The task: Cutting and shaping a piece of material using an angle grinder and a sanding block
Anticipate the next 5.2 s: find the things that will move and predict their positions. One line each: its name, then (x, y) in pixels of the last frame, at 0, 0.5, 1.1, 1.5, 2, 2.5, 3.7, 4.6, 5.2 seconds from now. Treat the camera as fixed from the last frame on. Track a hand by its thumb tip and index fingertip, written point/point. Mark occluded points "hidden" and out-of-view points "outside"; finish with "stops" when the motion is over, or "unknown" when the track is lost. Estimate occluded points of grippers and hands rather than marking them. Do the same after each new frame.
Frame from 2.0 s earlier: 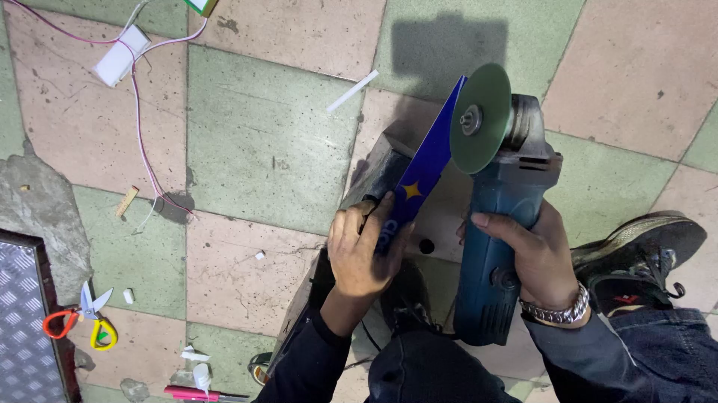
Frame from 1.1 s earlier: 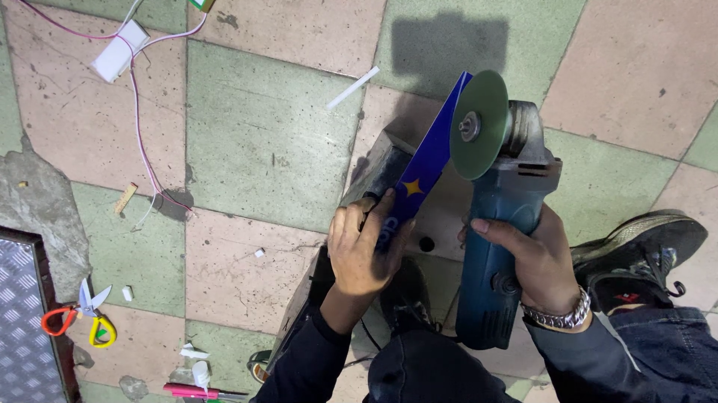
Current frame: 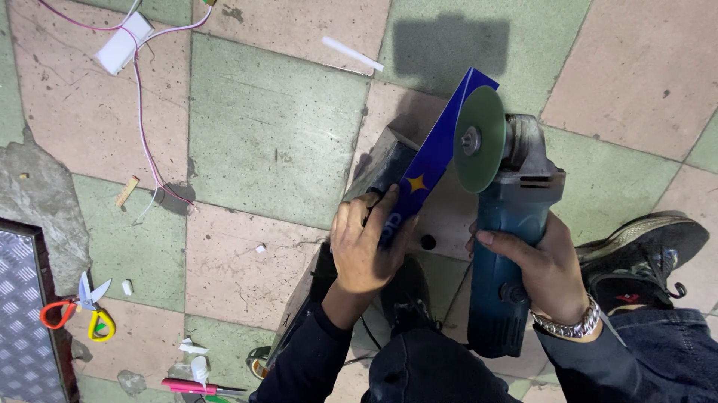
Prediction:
teal angle grinder with green disc: (510, 218) (512, 223) (515, 239) (559, 249) (534, 269) (508, 259) stops
long purple and green printed strip: (416, 184) (417, 184) (417, 182) (415, 188) (415, 200) (415, 206) (417, 201) stops
left hand: (415, 217)/(396, 192) (415, 217)/(395, 195) (414, 219)/(394, 186) (414, 224)/(393, 195) (409, 241)/(378, 234) (411, 244)/(404, 208) (410, 234)/(402, 203) stops
right hand: (463, 234)/(479, 217) (469, 235)/(482, 220) (485, 260)/(490, 241) (529, 272)/(533, 246) (489, 290)/(499, 247) (484, 277)/(492, 255) (486, 282)/(492, 258) stops

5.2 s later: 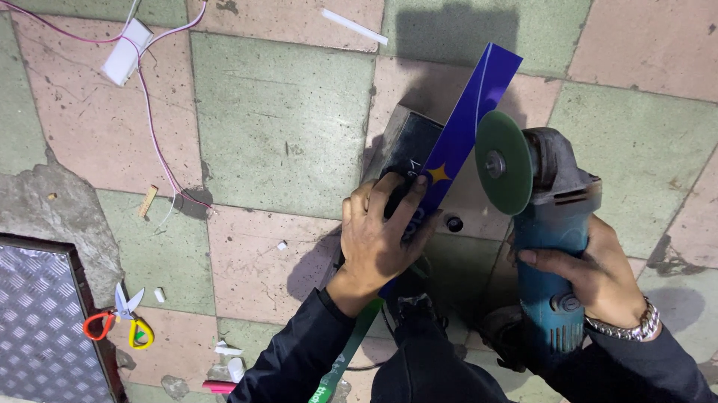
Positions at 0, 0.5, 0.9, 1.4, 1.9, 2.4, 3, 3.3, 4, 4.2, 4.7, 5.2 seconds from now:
teal angle grinder with green disc: (551, 227) (550, 226) (549, 220) (545, 208) (545, 201) (545, 195) (543, 190) (544, 184) (543, 173) (544, 169) (542, 159) (541, 151)
right hand: (525, 258)/(533, 236) (520, 254)/(524, 232) (519, 248)/(520, 230) (518, 240)/(513, 229) (518, 233)/(516, 209) (516, 223)/(512, 203) (515, 214)/(513, 198) (515, 210)/(522, 190) (518, 196)/(516, 181) (516, 193)/(513, 180) (515, 184)/(515, 168) (514, 174)/(516, 152)

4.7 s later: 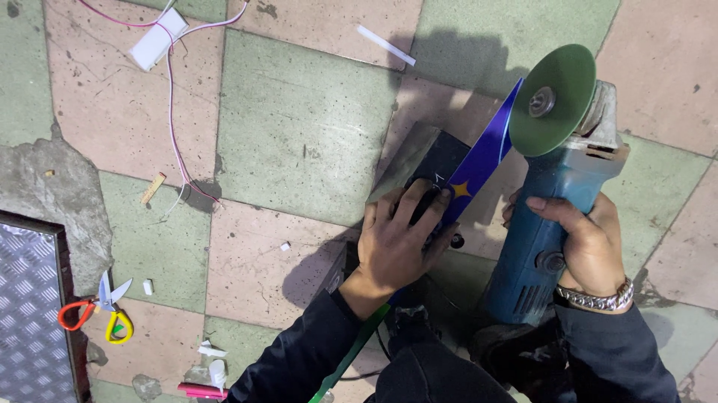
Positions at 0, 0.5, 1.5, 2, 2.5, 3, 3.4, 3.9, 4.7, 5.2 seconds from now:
teal angle grinder with green disc: (558, 185) (559, 177) (560, 161) (557, 168) (555, 173) (550, 183) (548, 197) (549, 208) (551, 230) (549, 229)
right hand: (532, 205)/(530, 191) (534, 196)/(534, 176) (533, 179)/(541, 159) (530, 186)/(530, 173) (528, 190)/(539, 177) (526, 203)/(525, 195) (524, 214)/(522, 197) (520, 227)/(525, 207) (520, 250)/(529, 223) (523, 250)/(534, 230)

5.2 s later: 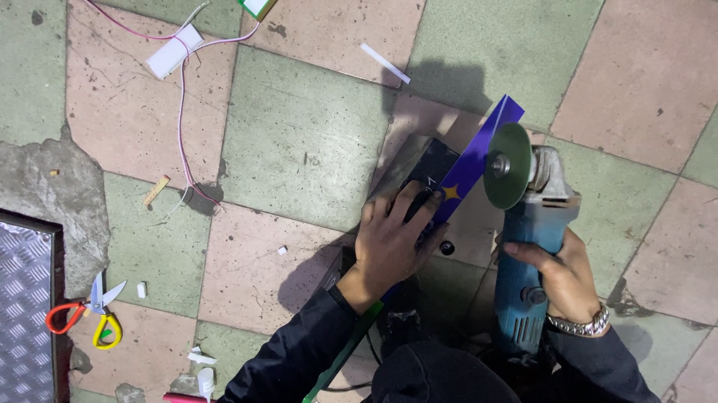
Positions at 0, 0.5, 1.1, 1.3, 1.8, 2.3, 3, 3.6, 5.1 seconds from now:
teal angle grinder with green disc: (533, 229) (536, 215) (532, 226) (533, 223) (536, 218) (530, 220) (535, 194) (526, 200) (528, 199)
right hand: (509, 249)/(519, 230) (514, 231)/(517, 215) (494, 242)/(504, 224) (494, 239)/(501, 221) (492, 233)/(502, 219) (487, 232)/(496, 220) (496, 204)/(507, 192) (491, 209)/(505, 196) (492, 211)/(509, 197)

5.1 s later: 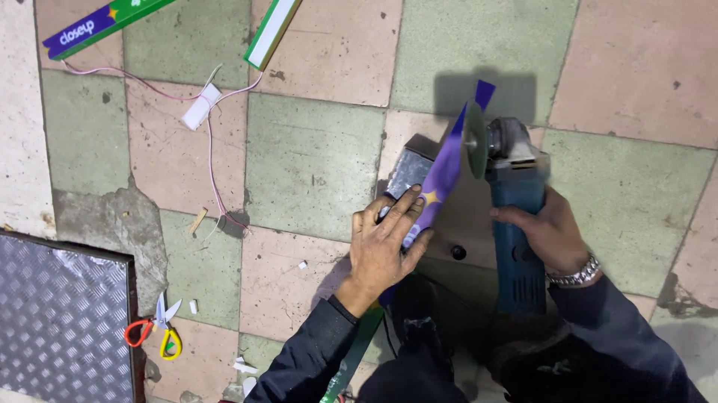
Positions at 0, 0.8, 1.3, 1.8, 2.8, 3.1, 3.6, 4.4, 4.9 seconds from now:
teal angle grinder with green disc: (515, 195) (515, 198) (515, 200) (518, 208) stops
right hand: (476, 210)/(500, 195) (491, 215)/(499, 202) (491, 219)/(500, 206) (496, 225)/(502, 210) (495, 224)/(502, 210) (496, 227)/(503, 209) (497, 228)/(503, 210) (497, 221)/(505, 202) (496, 224)/(507, 210)

